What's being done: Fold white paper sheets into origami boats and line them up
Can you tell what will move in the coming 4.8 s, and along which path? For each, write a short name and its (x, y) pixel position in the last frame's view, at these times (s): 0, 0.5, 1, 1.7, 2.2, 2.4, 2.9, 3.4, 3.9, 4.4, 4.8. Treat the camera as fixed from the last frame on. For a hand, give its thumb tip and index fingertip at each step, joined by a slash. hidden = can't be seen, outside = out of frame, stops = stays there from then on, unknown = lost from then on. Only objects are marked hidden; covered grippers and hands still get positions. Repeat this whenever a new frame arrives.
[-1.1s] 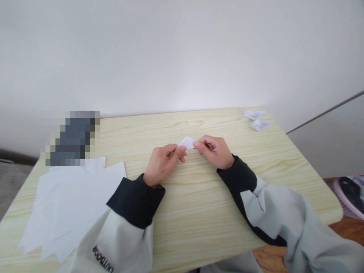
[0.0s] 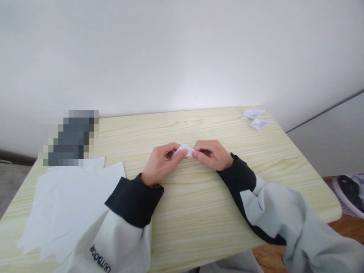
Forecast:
left hand: (188, 151)/(187, 155) (187, 149)/(187, 153) (187, 147)/(188, 146) (185, 148)/(184, 161) (188, 153)/(188, 140) (188, 152)/(187, 140) (187, 152)/(186, 136) (191, 156)/(191, 141) (190, 154)/(190, 142) (185, 152)/(186, 142) (183, 153)/(184, 140)
right hand: (193, 154)/(197, 160) (191, 155)/(195, 160) (193, 150)/(198, 157) (194, 149)/(198, 155) (194, 148)/(200, 155) (192, 150)/(198, 155) (193, 151)/(196, 153) (192, 150)/(198, 153) (193, 149)/(194, 152) (192, 148)/(192, 147) (189, 150)/(186, 144)

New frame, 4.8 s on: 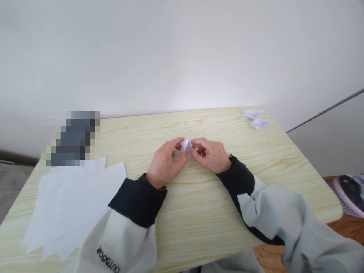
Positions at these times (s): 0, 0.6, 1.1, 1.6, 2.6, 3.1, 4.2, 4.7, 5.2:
left hand: (185, 153)/(185, 140) (180, 151)/(182, 140) (183, 148)/(184, 136) (187, 147)/(183, 143) (190, 151)/(187, 148) (190, 150)/(188, 150) (188, 148)/(186, 148) (191, 152)/(188, 150) (190, 150)/(189, 148)
right hand: (191, 150)/(187, 144) (192, 149)/(185, 146) (196, 146)/(189, 147) (194, 149)/(191, 143) (192, 147)/(194, 145) (191, 149)/(192, 147) (191, 149)/(191, 151) (192, 147)/(192, 148) (193, 146)/(193, 148)

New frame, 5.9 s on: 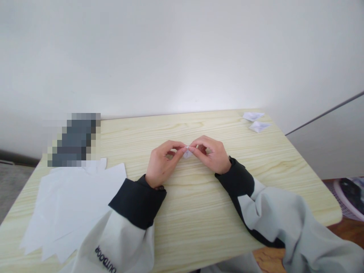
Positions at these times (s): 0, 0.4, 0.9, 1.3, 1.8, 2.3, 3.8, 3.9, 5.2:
white folded paper boat: (188, 152) (187, 151) (185, 141) (186, 143) (186, 144) (185, 145) stops
left hand: (187, 149)/(187, 149) (184, 148)/(184, 147) (174, 139)/(172, 139) (178, 146)/(183, 140) (185, 150)/(185, 148) stops
right hand: (191, 149)/(190, 151) (192, 148)/(191, 149) (199, 139)/(198, 141) (199, 140)/(199, 141) (199, 142)/(199, 143) (191, 150)/(192, 150) (190, 148)/(192, 144) (191, 147)/(191, 144) (193, 148)/(189, 149)

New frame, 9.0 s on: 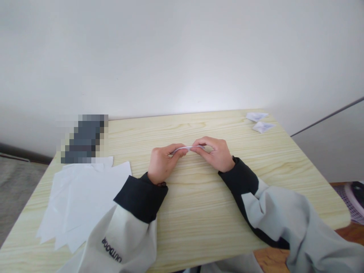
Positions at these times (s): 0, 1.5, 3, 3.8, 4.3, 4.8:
right hand: (192, 149)/(192, 149) (196, 146)/(193, 143) (200, 150)/(194, 142) (195, 154)/(192, 153) (193, 156)/(192, 155) (192, 157)/(190, 153)

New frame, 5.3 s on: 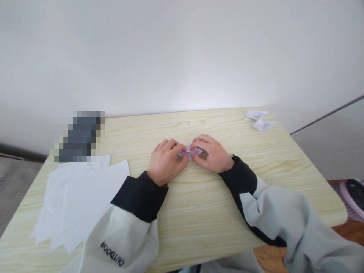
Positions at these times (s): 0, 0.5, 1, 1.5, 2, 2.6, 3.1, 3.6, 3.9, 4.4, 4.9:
white folded paper boat: (189, 152) (189, 151) (189, 148) (189, 149) (189, 150) (189, 149) (189, 150) (188, 144) stops
left hand: (186, 154)/(186, 153) (185, 154)/(187, 149) (185, 151)/(184, 146) (186, 153)/(187, 147) (187, 154)/(187, 147) (187, 154)/(187, 144) (187, 154)/(187, 144) (182, 148)/(181, 143) (182, 147)/(180, 143) (180, 145)/(181, 144) (179, 146)/(179, 147)
right hand: (192, 155)/(190, 152) (190, 156)/(189, 152) (192, 153)/(190, 149) (191, 153)/(189, 148) (191, 154)/(188, 148) (193, 154)/(191, 143) (195, 153)/(192, 145) (197, 145)/(195, 143) (201, 140)/(199, 140) (200, 141)/(197, 140) (199, 141)/(197, 142)

